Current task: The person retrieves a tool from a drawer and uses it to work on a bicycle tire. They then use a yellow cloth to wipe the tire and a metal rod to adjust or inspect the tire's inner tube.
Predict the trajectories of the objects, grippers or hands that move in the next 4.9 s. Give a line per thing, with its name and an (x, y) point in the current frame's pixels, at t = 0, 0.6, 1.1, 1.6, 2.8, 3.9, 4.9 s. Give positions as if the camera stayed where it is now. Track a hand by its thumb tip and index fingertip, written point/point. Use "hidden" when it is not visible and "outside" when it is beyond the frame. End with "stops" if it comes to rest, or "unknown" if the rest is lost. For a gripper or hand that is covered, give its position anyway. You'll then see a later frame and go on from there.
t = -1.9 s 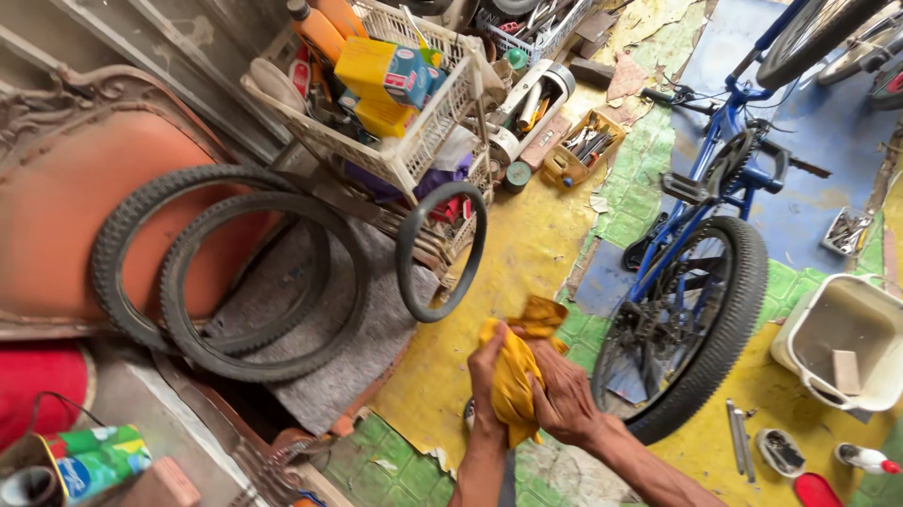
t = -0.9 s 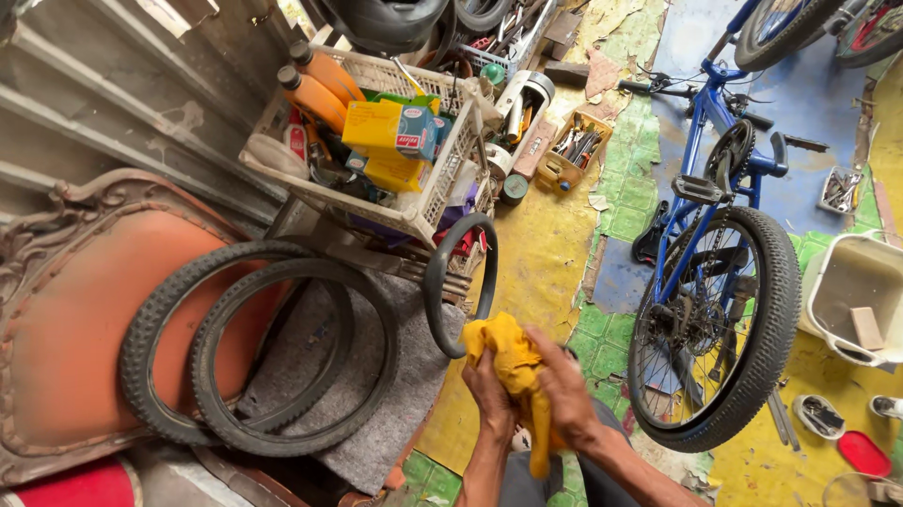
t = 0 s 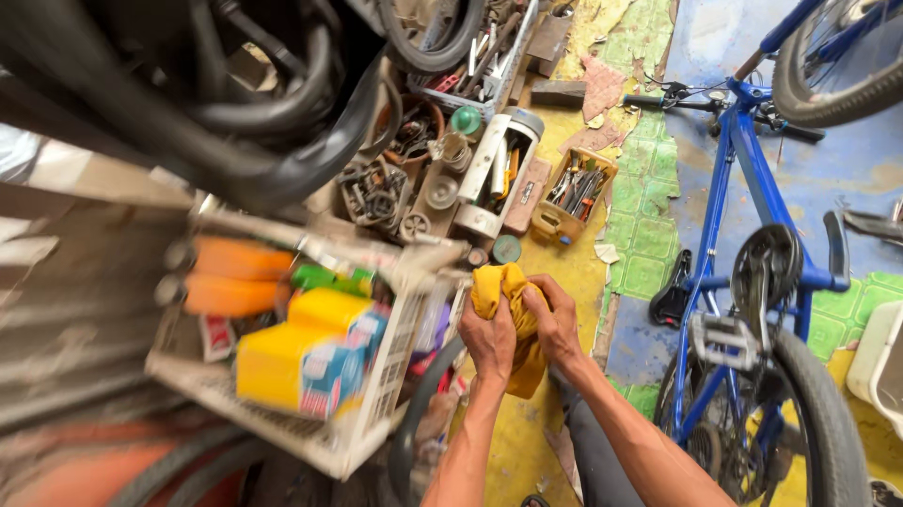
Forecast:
yellow cloth: (511, 317) (522, 288) (523, 301) (515, 304) (532, 305) (618, 463) outside
short white plastic pipe: (499, 166) (499, 166) (499, 166) (499, 166) (548, 248) (645, 492) outside
left hand: (502, 290)/(487, 281) (509, 264)/(500, 264) (510, 283)/(502, 282) (502, 291)/(498, 285) (515, 280)/(511, 283) (628, 412)/(633, 409) outside
right hand: (524, 286)/(518, 281) (523, 218)/(531, 213) (502, 190)/(500, 190) (508, 173)/(504, 176) (567, 256)/(562, 265) outside/(677, 495) outside

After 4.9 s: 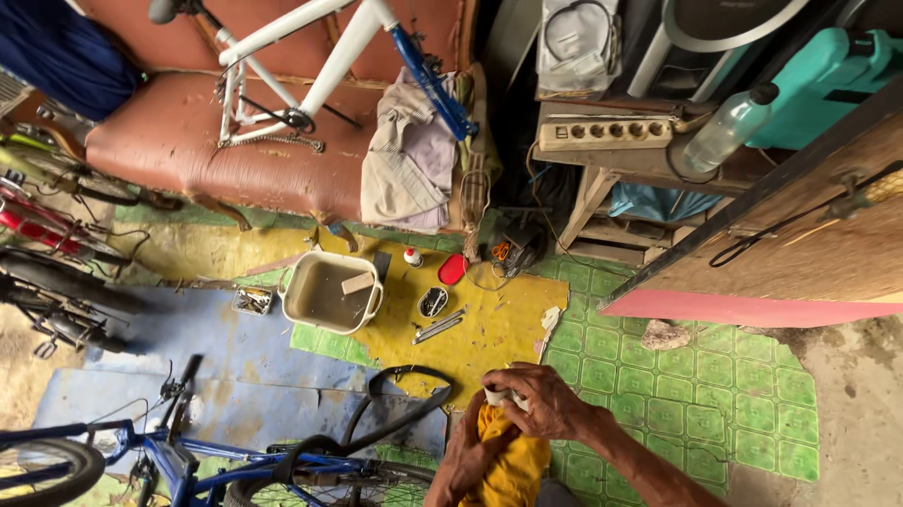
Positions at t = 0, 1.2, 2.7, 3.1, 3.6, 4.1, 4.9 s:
yellow cloth: (511, 459) (465, 374) (515, 421) (509, 410) (479, 401) (466, 386) (475, 338)
short white plastic pipe: (499, 399) (432, 321) (461, 392) (456, 394) (435, 397) (423, 391) (441, 386)
thin metal hacksaw blade: (607, 117) (578, 109) (457, 295) (460, 326) (449, 336) stops
left hand: (514, 428)/(495, 388) (449, 335)/(445, 330) (480, 390)/(468, 394) (472, 390)/(462, 395) (449, 391)/(441, 396) (437, 381)/(430, 386) (406, 392)/(423, 391)
right hand: (505, 402)/(486, 379) (600, 102)/(598, 96) (485, 283)/(483, 280) (476, 317)/(473, 317) (465, 327)/(465, 327) (449, 369)/(441, 364) (436, 370)/(434, 360)

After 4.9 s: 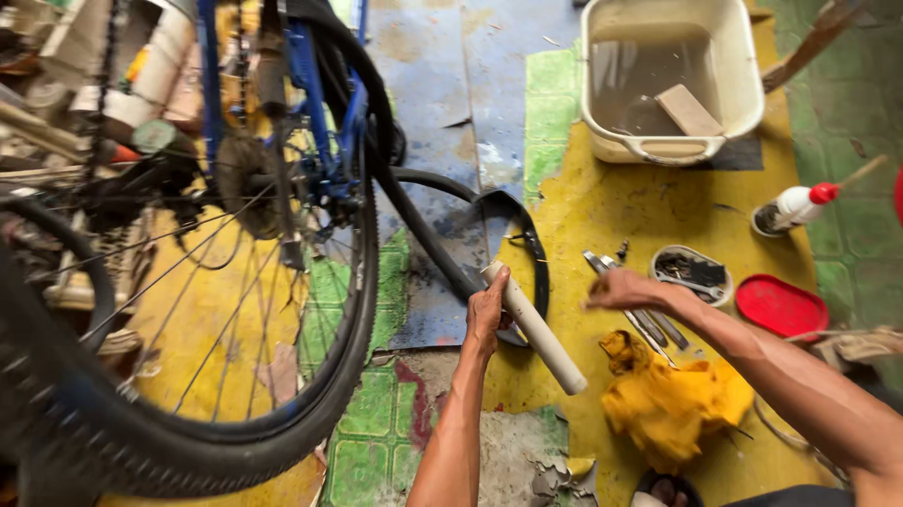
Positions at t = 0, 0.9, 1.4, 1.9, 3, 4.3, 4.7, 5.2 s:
short white plastic pipe: (535, 328) (602, 243) (571, 276) (509, 275) (498, 280) (509, 302) (519, 318) (529, 330)
black deflated inner tube: (451, 242) (471, 251) (449, 233) (429, 232) (439, 207) (450, 214) (459, 215) (479, 209)
small wooden stick: hidden (516, 235) (507, 242) (520, 287) (494, 313) (492, 318) (498, 323) (505, 337)
left hand: (507, 258)/(515, 292) (549, 262)/(531, 261) (541, 274)/(537, 271) (515, 304)/(511, 302) (470, 274)/(489, 273) (485, 277)/(507, 297) (501, 292)/(536, 307) (507, 300)/(547, 322)
right hand: (563, 310)/(576, 302) (602, 254)/(609, 256) (556, 259)/(572, 280) (505, 262)/(522, 287) (531, 299)/(523, 315) (537, 309)/(543, 311) (541, 328)/(523, 287) (542, 334)/(520, 297)

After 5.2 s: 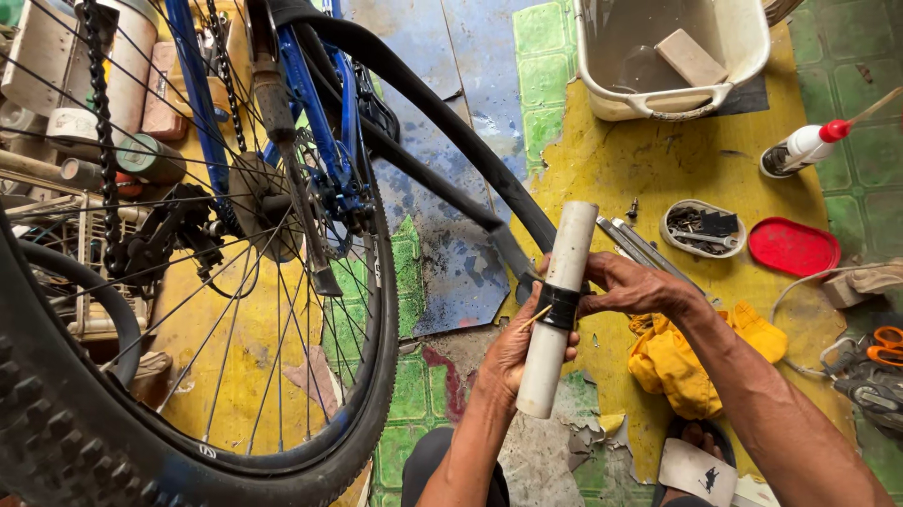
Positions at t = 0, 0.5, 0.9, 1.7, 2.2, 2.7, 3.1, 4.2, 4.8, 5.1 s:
yellow cloth: (698, 355) (698, 355) (704, 352) (623, 284) (625, 334) (627, 293) (627, 293) (634, 292) (638, 282) (626, 289)
short white plastic pipe: (557, 308) (569, 309) (565, 297) (575, 308) (568, 295) (565, 296) (547, 293) (561, 289) (569, 307) (576, 303)
black deflated inner tube: (494, 197) (488, 202) (478, 229) (472, 214) (475, 211) (467, 213) (456, 218) (468, 217) (472, 229) (493, 219)
small wooden stick: (535, 318) (570, 322) (571, 308) (581, 315) (573, 300) (585, 309) hidden hidden hidden hidden
left hand: (532, 282)/(572, 298) (538, 281)/(589, 310) (538, 277)/(588, 291) (548, 287)/(580, 302) (540, 277)/(572, 287) (534, 283)/(571, 296) (517, 280)/(550, 294) (539, 284)/(558, 294) (542, 290)/(581, 312) (546, 288)/(589, 303)
right hand: (571, 313)/(544, 278) (568, 307)/(554, 274) (699, 363)/(751, 350) (600, 309)/(604, 289) (607, 343)/(634, 313) (579, 319)/(590, 310) (679, 267)/(678, 270) (567, 301)/(585, 288) (592, 261)/(593, 271) (634, 270)/(625, 277)

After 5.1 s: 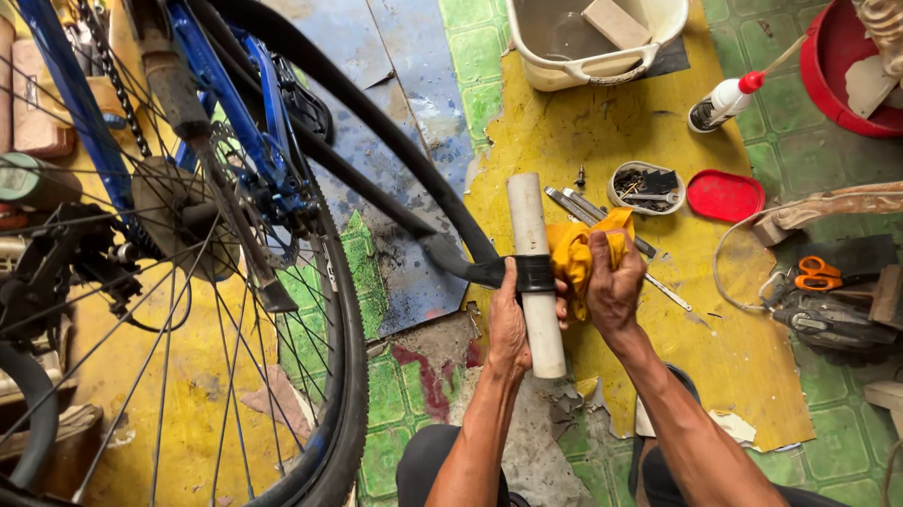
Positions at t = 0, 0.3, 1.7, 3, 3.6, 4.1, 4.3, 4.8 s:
yellow cloth: (586, 253) (577, 260) (553, 268) (542, 284) (557, 251) (543, 259) (531, 267) (496, 256)
short white plastic pipe: (536, 276) (514, 270) (514, 267) (505, 259) (521, 274) (506, 274) (485, 272) (459, 272)
black deflated inner tube: (442, 201) (409, 208) (405, 213) (416, 203) (419, 202) (425, 201) (406, 198) (394, 183)
left hand: (505, 265)/(549, 274) (494, 270)/(519, 289) (498, 262)/(507, 302) (487, 266)/(516, 295) (491, 264)/(526, 286) (478, 266)/(516, 265) (464, 263)/(495, 255) (448, 266)/(468, 259)
right hand: (588, 234)/(580, 243) (495, 270)/(522, 271) (537, 271)/(543, 253) (535, 284)/(536, 270) (549, 250)/(556, 234) (540, 264)/(546, 246) (537, 279)/(547, 239) (523, 308)/(515, 290)

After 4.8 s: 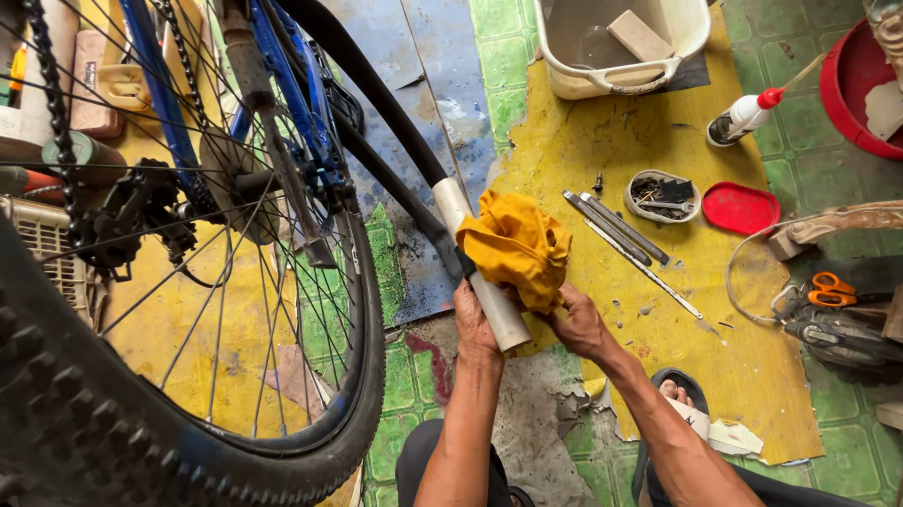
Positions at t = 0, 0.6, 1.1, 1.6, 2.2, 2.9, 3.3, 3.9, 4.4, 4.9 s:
yellow cloth: (518, 248) (651, 246) (559, 245) (560, 250) (553, 256) (545, 242) (561, 254) (574, 273) (559, 253) (550, 261)
short white plastic pipe: (480, 265) (470, 257) (512, 262) (516, 273) (511, 264) (514, 270) (524, 264) (505, 268) (512, 267) (508, 250)
black deflated inner tube: (423, 176) (403, 170) (445, 189) (444, 192) (429, 190) (450, 188) (455, 186) (448, 171) (425, 187) (415, 195)
left hand: (470, 259)/(489, 253) (446, 253)/(482, 241) (480, 259)/(506, 286) (484, 262)/(524, 258) (483, 262)/(512, 287) (496, 255)/(521, 248) (501, 255)/(529, 252) (497, 266)/(525, 246) (482, 256)/(522, 264) (487, 258)/(513, 288)
right hand: (539, 303)/(532, 285) (752, 243)/(732, 205) (532, 274)/(528, 232) (548, 277)/(530, 254) (546, 289)/(520, 266) (550, 286)/(519, 263) (580, 265)/(553, 235) (600, 260)/(588, 233) (565, 287)/(538, 263) (534, 312)/(507, 284)

